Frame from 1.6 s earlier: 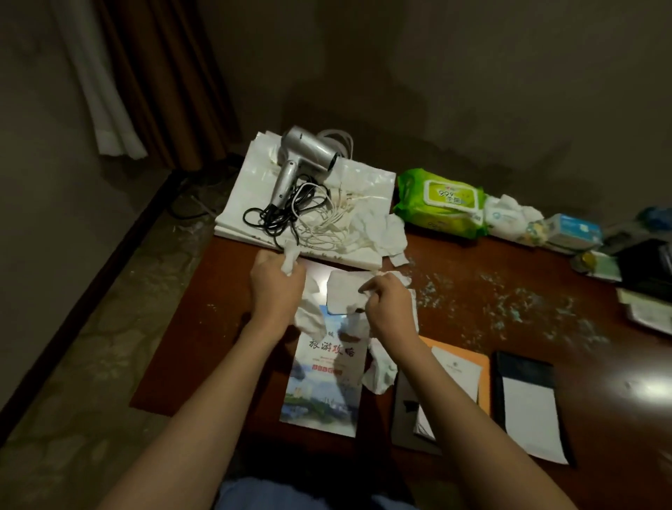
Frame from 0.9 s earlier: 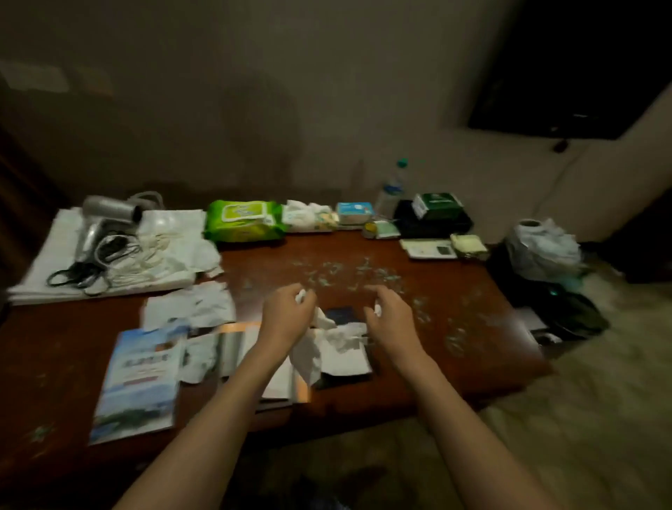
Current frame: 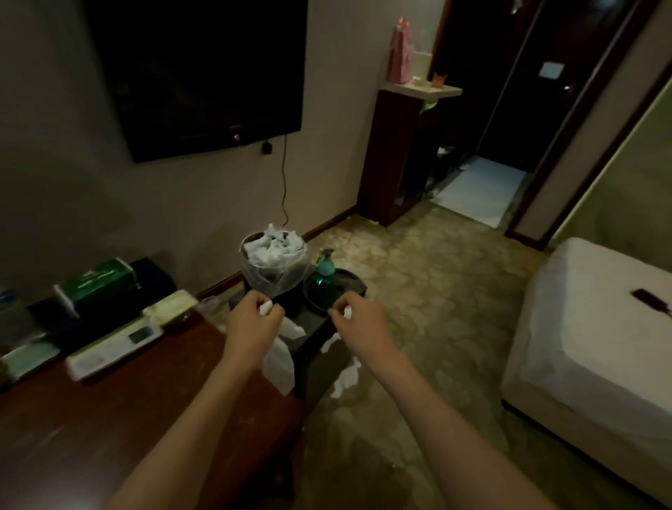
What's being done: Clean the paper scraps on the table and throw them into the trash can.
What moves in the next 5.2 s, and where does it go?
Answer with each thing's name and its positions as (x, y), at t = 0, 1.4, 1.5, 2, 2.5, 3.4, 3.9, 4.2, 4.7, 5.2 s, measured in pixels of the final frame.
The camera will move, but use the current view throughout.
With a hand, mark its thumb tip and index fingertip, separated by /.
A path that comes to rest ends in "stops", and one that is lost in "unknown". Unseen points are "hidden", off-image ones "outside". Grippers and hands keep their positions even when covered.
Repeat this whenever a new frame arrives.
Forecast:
torn white tissue: (278, 352) (266, 255) (269, 258) hidden hidden hidden hidden hidden hidden hidden
torn white tissue strips: (343, 363) (278, 232) (277, 242) hidden hidden hidden hidden hidden hidden hidden
left hand: (277, 305)/(274, 310) (264, 250)/(257, 253) (266, 257)/(262, 257) (268, 252)/(266, 254) (236, 261)/(229, 263) outside unknown
right hand: (329, 309)/(333, 310) (277, 230)/(276, 228) (278, 242)/(276, 238) (273, 242)/(272, 235) (246, 251)/(241, 250) outside outside outside outside outside

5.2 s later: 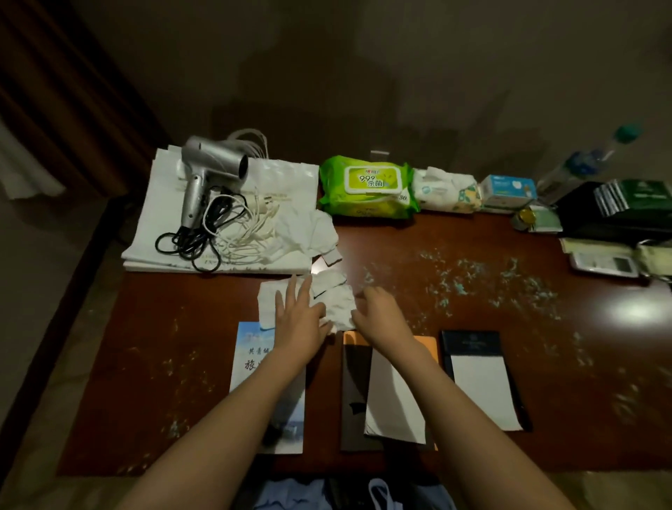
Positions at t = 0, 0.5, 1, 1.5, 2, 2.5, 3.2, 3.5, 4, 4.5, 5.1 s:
bunch of white paper scraps: (313, 301) (326, 286) (254, 285) (261, 290) (381, 305) (539, 326) outside outside outside outside outside
crumpled white tissue: (310, 232) (310, 232) (298, 228) (330, 243) (364, 284) (597, 380) outside outside outside outside outside
left hand: (329, 321)/(320, 317) (311, 302)/(318, 284) (252, 279)/(246, 275) (246, 285)/(251, 255) (320, 253)/(299, 261) (563, 328)/(554, 301) outside outside outside outside outside
right hand: (355, 309)/(358, 294) (358, 279)/(360, 267) (274, 242)/(297, 219) (329, 240)/(327, 229) (352, 247)/(359, 273) (602, 355)/(607, 368) outside outside outside outside outside

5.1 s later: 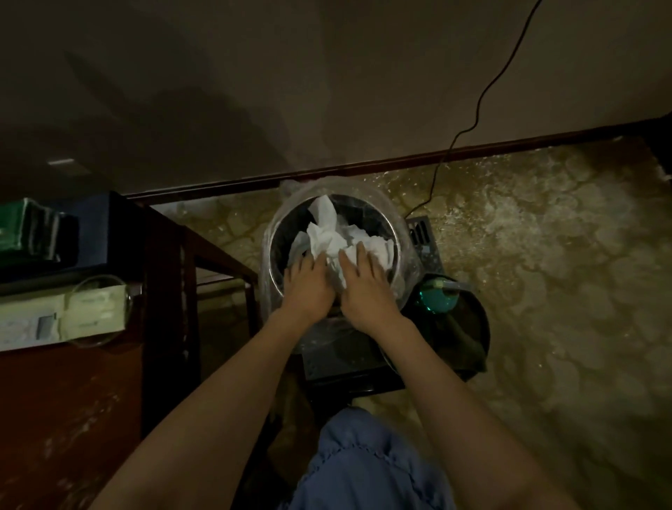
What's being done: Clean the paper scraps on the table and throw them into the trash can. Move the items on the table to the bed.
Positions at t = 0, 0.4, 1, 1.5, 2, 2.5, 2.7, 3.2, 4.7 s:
left hand: (330, 275)/(322, 247) (303, 271)/(301, 252) outside outside outside outside outside outside outside
right hand: (342, 287)/(344, 244) (341, 284)/(331, 247) outside outside outside outside outside outside outside

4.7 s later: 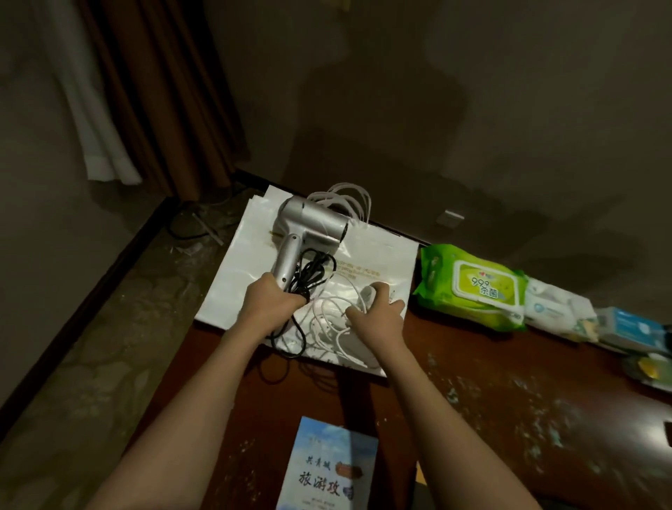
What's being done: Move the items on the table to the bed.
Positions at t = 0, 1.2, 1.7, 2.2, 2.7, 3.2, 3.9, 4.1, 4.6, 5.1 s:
white charger cable: (341, 319) outside hidden hidden hidden hidden outside outside outside hidden

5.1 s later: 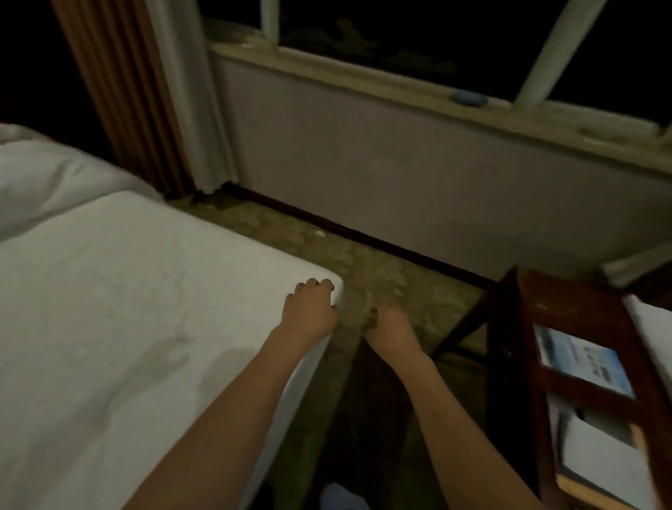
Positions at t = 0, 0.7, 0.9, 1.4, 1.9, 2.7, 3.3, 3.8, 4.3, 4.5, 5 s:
flat white paper bags: (653, 331) (653, 331) (653, 331) (653, 331) (653, 331) outside outside outside outside (560, 448) (166, 462)
blue travel brochure: (584, 360) (584, 360) (584, 360) (584, 360) (584, 360) (600, 299) (625, 286) outside outside (617, 415) (279, 505)
left hand: (333, 300)/(329, 283) (512, 257)/(516, 259) (567, 275)/(574, 272) (602, 330)/(600, 317) (588, 358)/(578, 336) (606, 291)/(609, 292) (633, 277)/(636, 278) outside outside outside outside
right hand: (360, 323)/(361, 327) (534, 278)/(544, 276) (578, 306)/(592, 311) (622, 344)/(639, 348) (641, 359)/(659, 371) (654, 359)/(669, 358) outside outside outside outside/(648, 471) outside/(134, 485)

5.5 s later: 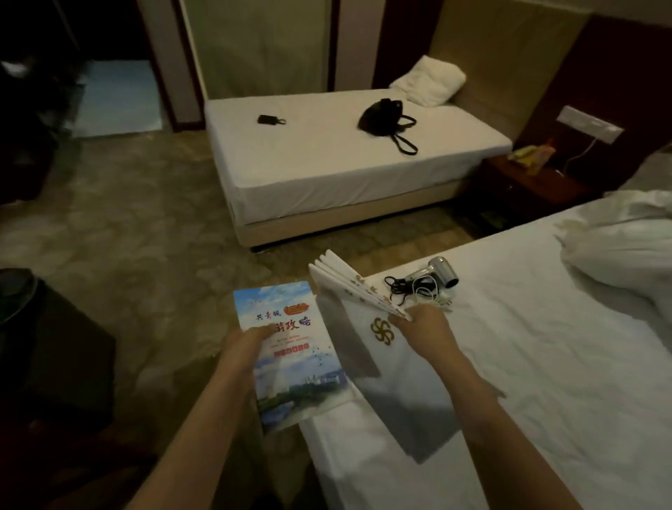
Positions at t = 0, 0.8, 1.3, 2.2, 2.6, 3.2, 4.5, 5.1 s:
flat white paper bags: (394, 363) (384, 314) (372, 330) (338, 337) (338, 337) (338, 337) hidden hidden
blue travel brochure: (292, 353) (306, 269) (331, 269) (426, 359) (477, 356) (477, 356) hidden hidden
left hand: (277, 325)/(272, 324) (306, 245)/(306, 246) (336, 245)/(338, 247) (422, 323)/(430, 323) (466, 321)/(469, 313) (457, 349)/(462, 356) unknown
right hand: (388, 316)/(397, 331) (380, 305)/(380, 309) (362, 321)/(363, 314) (439, 359)/(444, 355) (492, 359)/(507, 368) (457, 415)/(466, 427) unknown

